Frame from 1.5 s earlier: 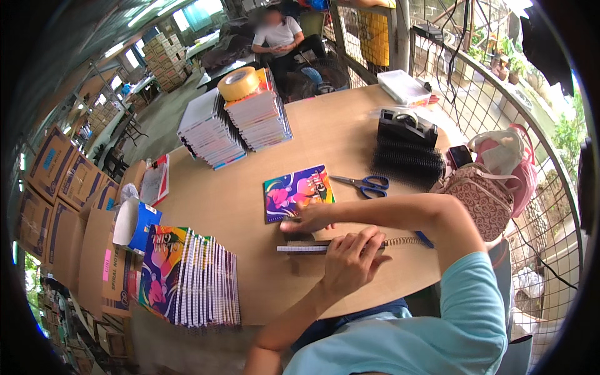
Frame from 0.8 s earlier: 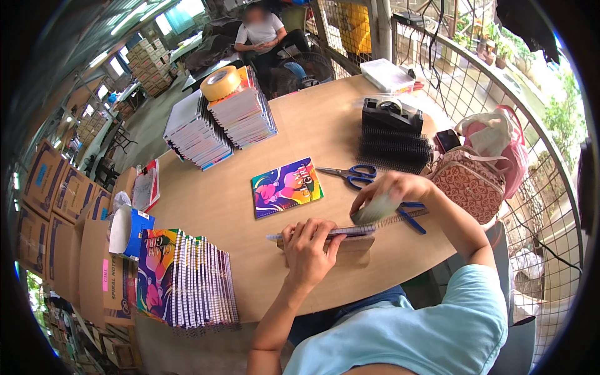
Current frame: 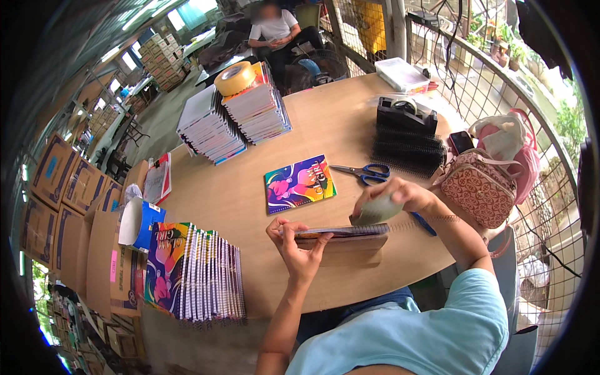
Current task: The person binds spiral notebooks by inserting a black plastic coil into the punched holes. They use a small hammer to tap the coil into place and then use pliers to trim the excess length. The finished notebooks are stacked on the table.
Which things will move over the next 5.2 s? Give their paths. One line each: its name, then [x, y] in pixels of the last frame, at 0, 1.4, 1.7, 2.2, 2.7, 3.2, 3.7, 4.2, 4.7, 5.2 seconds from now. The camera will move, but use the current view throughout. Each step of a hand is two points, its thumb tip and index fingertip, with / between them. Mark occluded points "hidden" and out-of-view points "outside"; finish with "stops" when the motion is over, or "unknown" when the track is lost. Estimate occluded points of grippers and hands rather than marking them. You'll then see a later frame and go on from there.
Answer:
colorful Glam Girl notebook: [336, 233] [344, 232] [345, 231] [346, 232] [345, 230] [348, 232] [354, 234] [166, 265] stops
colorful Glam Girl notebook: [299, 184] [299, 184] [299, 184] [299, 184] [299, 184] [299, 184] [299, 184] [299, 184] [299, 183] [293, 161]
black spiral coil: [394, 226] [356, 230] [350, 228] [349, 229] [349, 226] [356, 226] [362, 231] [196, 268] [184, 272] [184, 272]
dark gray-green rubber pad: [377, 210] [323, 216] [310, 219] [304, 221] stops
blue-handled pliers: [421, 221] [421, 221] [421, 221] [421, 221] [338, 208] [294, 226] [397, 175] [414, 206] [420, 208] [420, 208]
left hand: [336, 235]/[305, 230] [300, 234]/[291, 228] [302, 232]/[280, 219] [306, 238]/[292, 224] [307, 228]/[301, 226] [307, 229]/[301, 227] [332, 238]/[331, 223] [130, 268]/[130, 269] [269, 194]/[267, 205] [285, 174]/[275, 159]
right hand: [378, 214]/[368, 218] [336, 211]/[325, 219] [320, 221]/[323, 221] [385, 198]/[386, 184] [354, 214]/[337, 197] [313, 223]/[314, 220] [388, 179]/[386, 170] [414, 212]/[415, 198] [341, 185]/[321, 181] [300, 153]/[279, 139]

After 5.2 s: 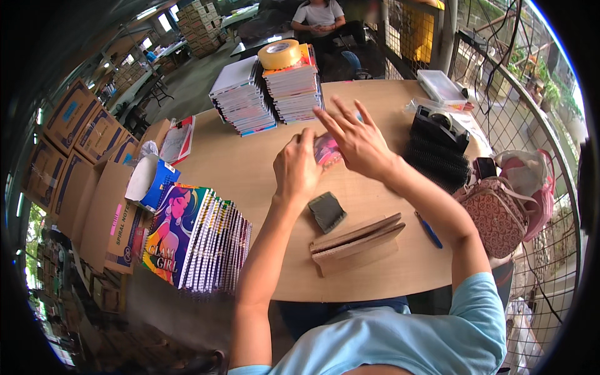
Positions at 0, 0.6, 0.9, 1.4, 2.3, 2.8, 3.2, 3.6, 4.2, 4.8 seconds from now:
colorful Glam Girl notebook: [330, 147] [277, 245] [283, 247] [351, 219] [341, 227] [345, 235] [340, 230] [342, 233] [334, 228] [343, 228]
black spiral coil: hidden hidden hidden hidden [404, 209] [430, 211] [430, 226] [420, 238] [414, 233] [411, 227]
dark gray-green rubber pad: [327, 212] [327, 212] [327, 212] [327, 212] [327, 212] [327, 212] [327, 212] [327, 212] [340, 195] [405, 207]
left hand: [319, 158]/[312, 141] [272, 258]/[256, 248] [280, 259]/[263, 247] [330, 236]/[308, 211] [383, 223]/[384, 215] [380, 244]/[388, 237] [383, 230]/[386, 224] [389, 239]/[389, 225] [393, 238]/[391, 229] [372, 231]/[370, 221]
right hand: [338, 141]/[322, 121] [318, 239]/[318, 232] [326, 239]/[322, 232] [400, 232]/[398, 203] [405, 213]/[400, 206] [401, 242]/[398, 237] [398, 232]/[400, 217] [391, 246]/[387, 223] [346, 215]/[331, 204] [418, 205]/[390, 209]

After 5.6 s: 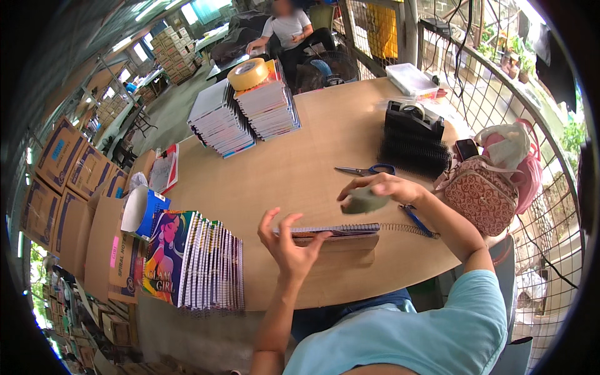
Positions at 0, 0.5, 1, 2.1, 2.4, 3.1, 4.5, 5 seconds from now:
colorful Glam Girl notebook: [328, 232] [344, 230] [347, 227] [346, 230] [348, 228] [350, 229] [170, 254] [168, 257]
black spiral coil: [386, 227] [382, 224] [373, 219] [353, 225] [355, 223] [369, 221] [194, 260] [190, 262]
dark gray-green rubber pad: [364, 201] [351, 215] [335, 206] stops
blue-handled pliers: [415, 217] [415, 217] [415, 217] [415, 217] [419, 207] [300, 211] [409, 215] [409, 215]
left hand: [329, 229]/[303, 221] [342, 231]/[313, 226] [338, 231]/[308, 222] [309, 237]/[294, 222] [312, 233]/[304, 225] [312, 227]/[305, 219] [144, 264]/[142, 258] [123, 282]/[132, 254]
right hand: [371, 190]/[348, 202] [364, 207]/[350, 213] [340, 208]/[338, 205] [366, 199]/[363, 183] [419, 209]/[419, 193] [318, 223]/[319, 216] [190, 206]/[198, 196] [182, 233]/[190, 203]

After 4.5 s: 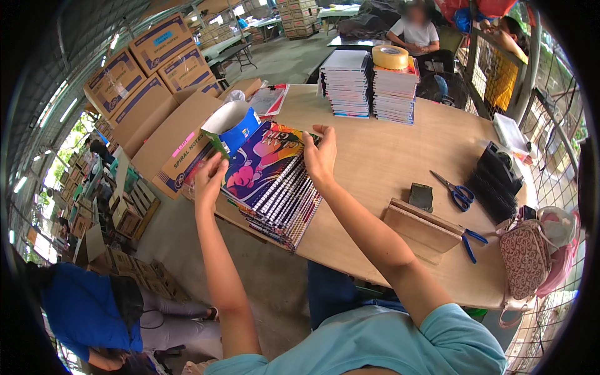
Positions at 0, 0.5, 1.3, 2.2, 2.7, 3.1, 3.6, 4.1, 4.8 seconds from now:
left hand: [225, 161]/[223, 156] [193, 165]/[215, 147] unknown
right hand: [306, 133]/[315, 129] [295, 147]/[315, 127] [291, 174]/[321, 149] [295, 198]/[322, 182] [295, 197]/[322, 182] [288, 186]/[319, 169] [291, 183]/[316, 161] [271, 197]/[277, 162] [263, 208]/[264, 185]

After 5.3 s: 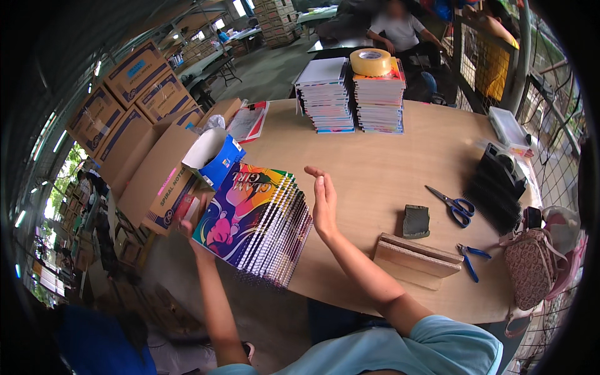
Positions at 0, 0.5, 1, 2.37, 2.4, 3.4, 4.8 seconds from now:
colorful Glam Girl notebook: [238, 214] [240, 210] [239, 210] [314, 160] [316, 158] [321, 147] [318, 150]
black spiral coil: [263, 221] [261, 223] [260, 223] [336, 176] [338, 174] [341, 164] [341, 164]
slotted wooden notebook stand: [416, 261] [416, 261] [416, 261] [416, 261] [416, 261] [451, 248] [445, 254]
stack of colorful spiral-bound notebooks: [256, 226] [257, 227] [256, 228] [321, 179] [323, 177] [328, 175] [326, 170]
left hand: [178, 221]/[207, 197] [182, 232]/[200, 214] [186, 227]/[199, 214] [272, 162]/[295, 158] [276, 160]/[299, 156] [261, 142]/[285, 139] [238, 198]/[232, 197]
right hand: [314, 180]/[307, 169] [277, 179]/[280, 167] [275, 182]/[279, 172] [343, 199]/[364, 190] [346, 197]/[367, 188] [374, 117]/[368, 124] [373, 212]/[374, 202]

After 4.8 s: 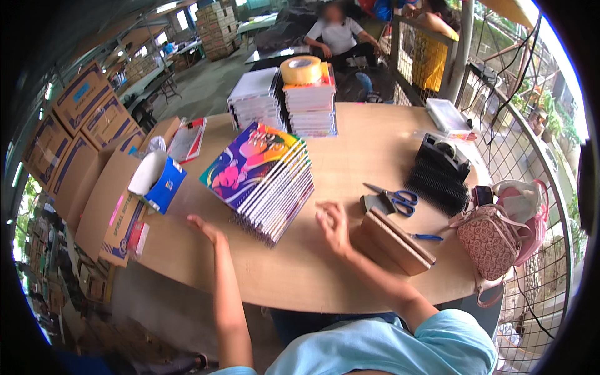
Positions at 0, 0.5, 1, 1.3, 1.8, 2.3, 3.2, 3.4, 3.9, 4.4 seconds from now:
left hand: [188, 216]/[182, 215] [193, 231]/[183, 236] [192, 233]/[182, 238] [194, 229]/[184, 237] [207, 237]/[197, 235] [241, 224]/[224, 219] [246, 222]/[231, 214] [246, 223]/[231, 214] stops
right hand: [317, 215]/[317, 206] [315, 231]/[313, 226] [314, 232]/[312, 228] [316, 237]/[316, 222] [333, 277]/[338, 254] [336, 272]/[339, 251] [337, 274]/[340, 252] [336, 276]/[340, 253] [339, 278]/[342, 254] [339, 270]/[343, 249]

